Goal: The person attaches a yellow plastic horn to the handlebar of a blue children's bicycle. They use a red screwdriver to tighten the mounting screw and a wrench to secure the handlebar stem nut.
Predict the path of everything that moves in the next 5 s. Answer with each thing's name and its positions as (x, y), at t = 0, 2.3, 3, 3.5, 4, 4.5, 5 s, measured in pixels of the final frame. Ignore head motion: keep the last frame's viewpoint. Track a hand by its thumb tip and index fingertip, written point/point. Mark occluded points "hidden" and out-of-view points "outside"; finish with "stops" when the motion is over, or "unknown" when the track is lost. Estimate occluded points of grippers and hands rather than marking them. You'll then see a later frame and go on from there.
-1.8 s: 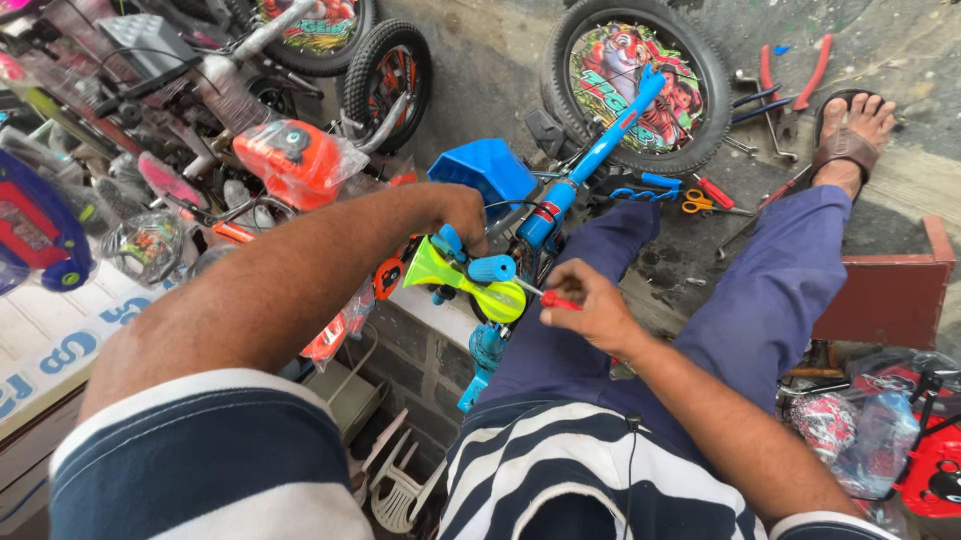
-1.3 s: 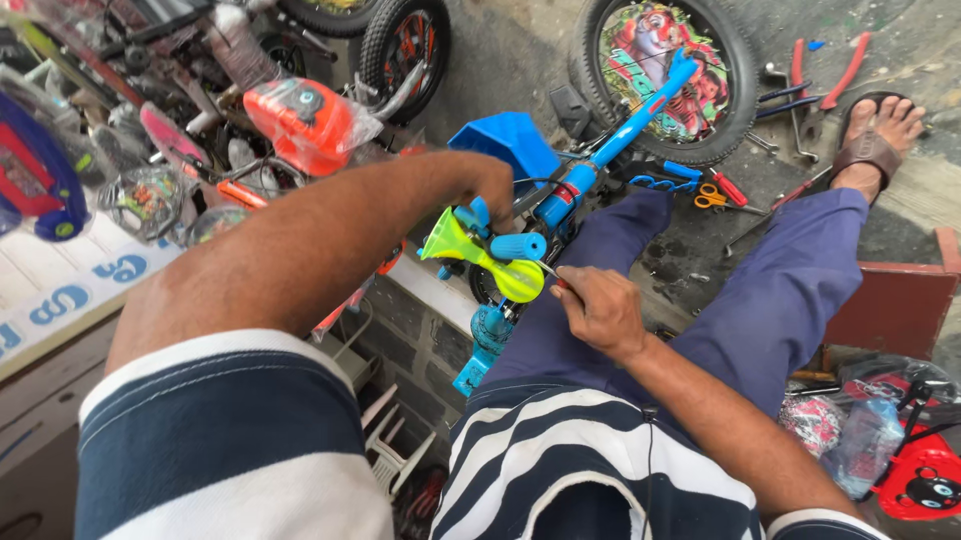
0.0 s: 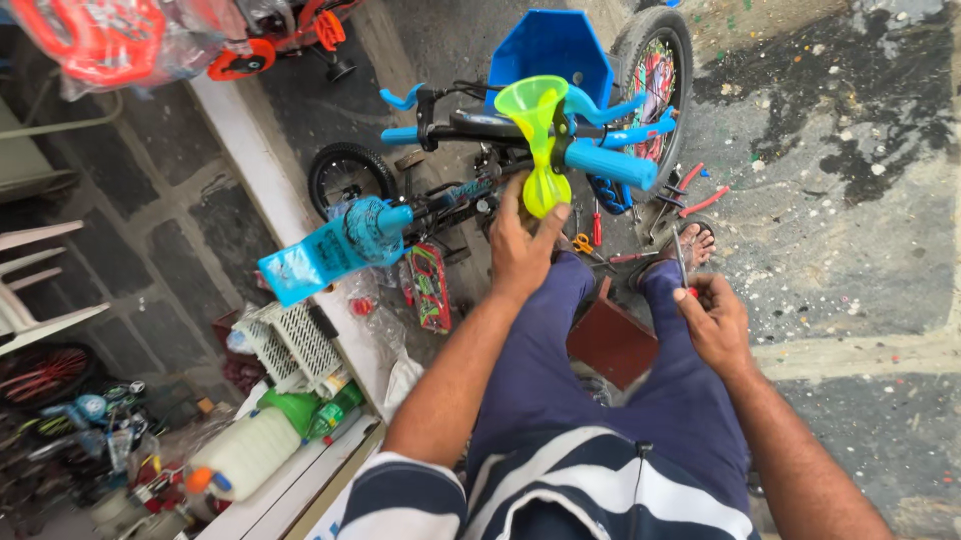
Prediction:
blue children's bicycle: (488, 180) (489, 352) (492, 403) (494, 377) (519, 376) (488, 395) (484, 381)
short red screwdriver: (685, 278) outside (605, 367) (603, 293) (632, 301) stops
left hand: (565, 208)/(532, 174) (488, 255)/(494, 255) (521, 414)/(529, 345) (524, 365)/(535, 320) (516, 385)/(538, 321) (520, 436)/(533, 350) (518, 418)/(534, 331)
right hand: (681, 293)/(688, 287) (520, 414)/(515, 428) (594, 272)/(601, 258) (613, 256)/(606, 240) (654, 233)/(655, 220) (689, 219)/(696, 210) (696, 215)/(702, 207)

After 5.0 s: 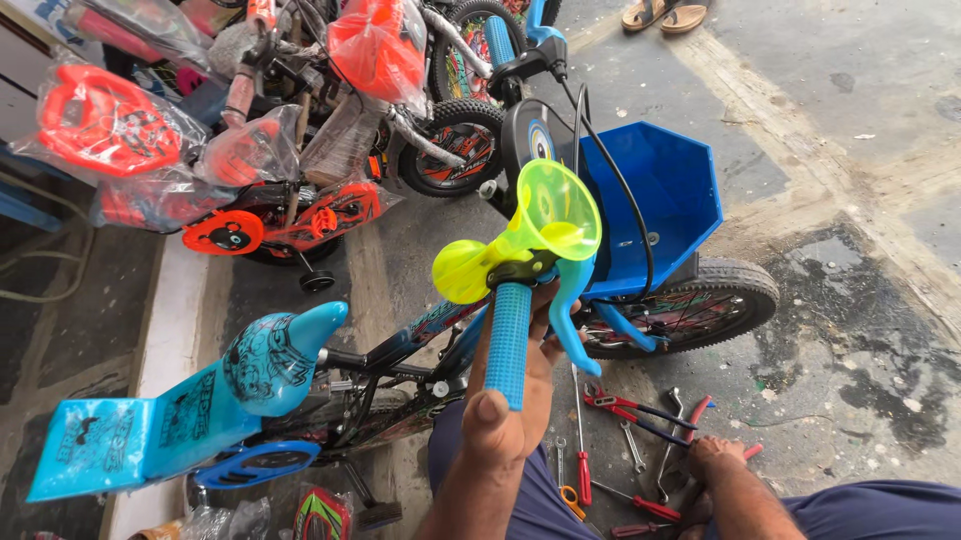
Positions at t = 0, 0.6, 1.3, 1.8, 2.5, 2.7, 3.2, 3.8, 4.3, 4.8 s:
blue children's bicycle: (435, 337) (456, 322) (441, 321) (433, 319) (420, 347) (429, 352) (446, 353) (448, 353) (440, 345) (443, 342)
pliers with faded red handles: (713, 432) (713, 432) (713, 432) (713, 432) (722, 463) (692, 457) (697, 480) (679, 263) (691, 238) (690, 214)
left hand: (491, 401)/(527, 276) (498, 393)/(539, 275) (498, 389)/(527, 265) (488, 393)/(517, 261) (489, 389)/(524, 261) (502, 371)/(535, 250) (527, 355)/(560, 243) (526, 358)/(560, 247) (535, 342)/(559, 240) (537, 340)/(560, 238)
right hand: (696, 436)/(699, 434) (701, 448)/(703, 449) (700, 441)/(699, 434) (695, 435)/(695, 429) (699, 448)/(717, 440) (696, 450)/(699, 429) (738, 443)/(736, 420) (755, 242)/(715, 224) (764, 242)/(785, 218) (757, 239)/(771, 206)

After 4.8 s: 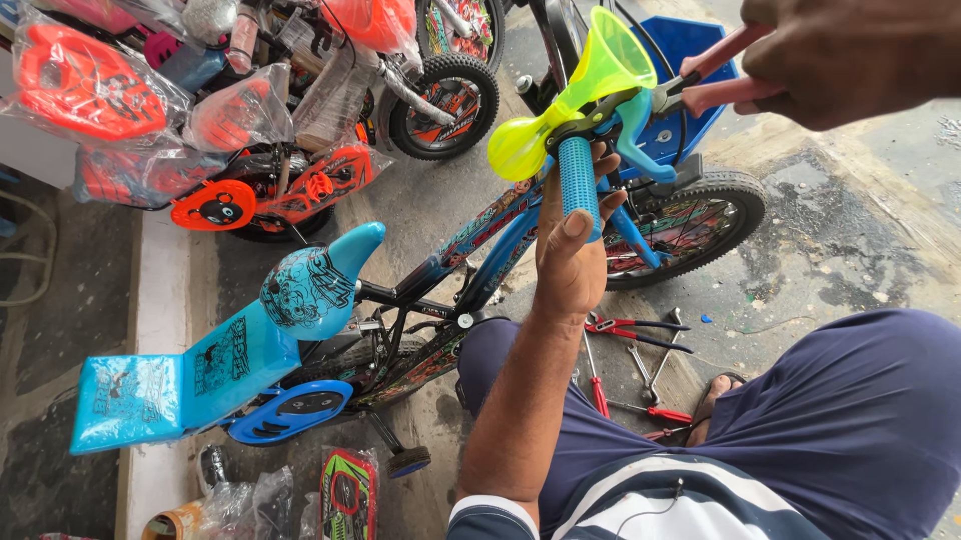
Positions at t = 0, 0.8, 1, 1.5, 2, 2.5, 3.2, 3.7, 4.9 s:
blue children's bicycle: (478, 252) (474, 250) (477, 251) (483, 254) (488, 254) (484, 254) (462, 284) (451, 300) (451, 205)
pliers with faded red handles: (703, 84) (703, 86) (718, 100) (721, 103) (725, 85) (728, 245) (641, 392) (642, 420) (645, 358)
left hand: (581, 215)/(577, 140) (581, 220)/(576, 138) (584, 221)/(581, 139) (588, 224)/(583, 139) (590, 225)/(585, 139) (735, 179)/(717, 128) unknown
right hand: (736, 132)/(744, 104) (743, 125)/(741, 100) (751, 142)/(768, 102) (759, 139)/(783, 101) (756, 127)/(738, 93) (750, 273)/(768, 271) (655, 429)/(630, 413) (647, 430)/(644, 419) (601, 403)/(604, 395)

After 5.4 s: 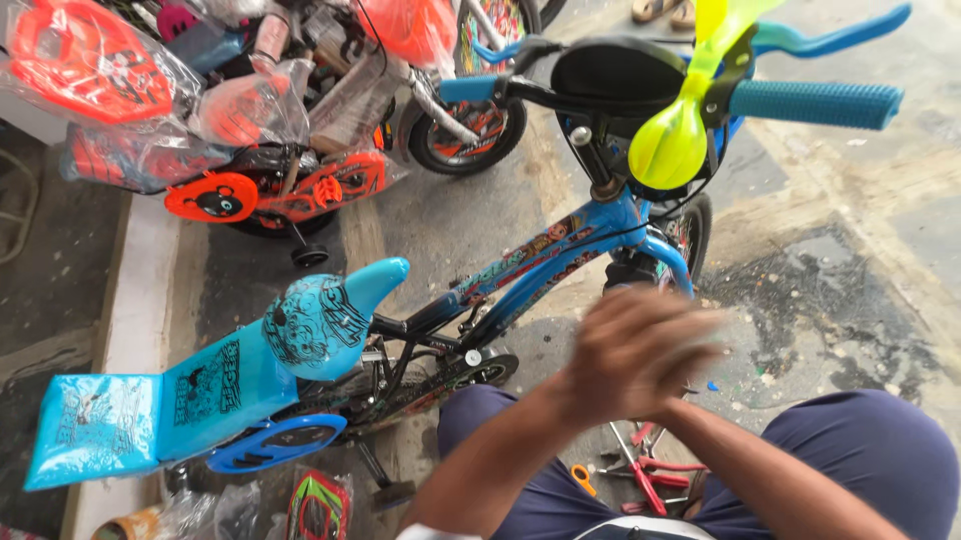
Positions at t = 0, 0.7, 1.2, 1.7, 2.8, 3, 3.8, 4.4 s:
blue children's bicycle: (503, 278) (487, 287) (491, 290) (493, 297) (493, 288) (484, 287) (498, 281) (483, 284)
silver open-ended wrench: (622, 367) (603, 193) (550, 175) (576, 171) (579, 189) (568, 185) (604, 192) (558, 175)
left hand: (717, 358)/(717, 324) (947, 149)/(939, 96) (923, 118)/(900, 122) (949, 168)/(938, 159) (928, 108)/(910, 116) (924, 111)/(915, 103) (927, 114)/(901, 105) (898, 118)/(888, 119)
right hand: (591, 356)/(585, 360) (593, 206)/(583, 211) (550, 159)/(534, 160) (580, 141)/(549, 183) (568, 168)/(548, 175) (560, 144)/(559, 181) (569, 183)/(571, 210) (527, 149)/(518, 151)

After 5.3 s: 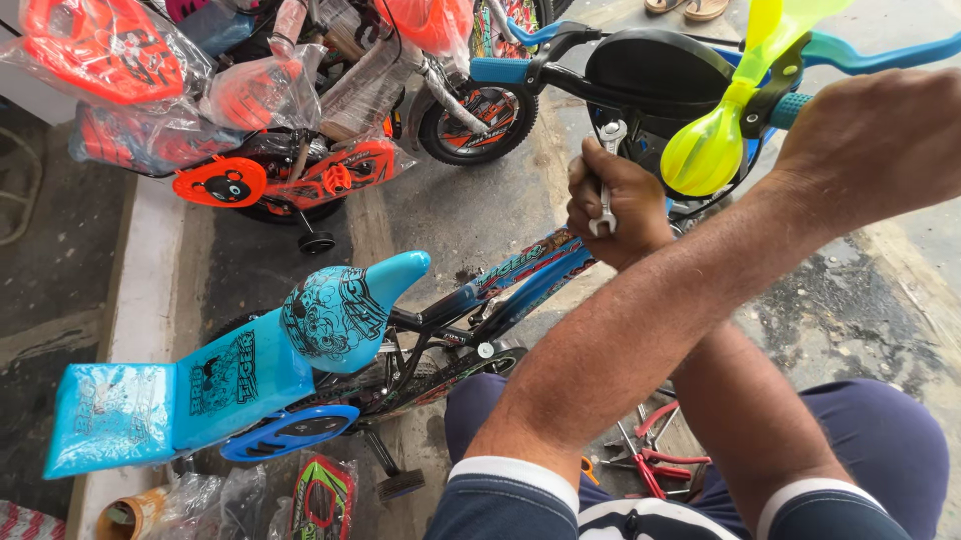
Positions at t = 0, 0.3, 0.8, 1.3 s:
silver open-ended wrench: (607, 180) (582, 154) (628, 180) (587, 169)
left hand: outside/(944, 130) (952, 128)/(930, 127) outside/(937, 141) (953, 127)/(937, 120)
right hand: (597, 142)/(584, 176) (570, 117)/(556, 141) (609, 159)/(595, 197) (577, 146)/(565, 183)

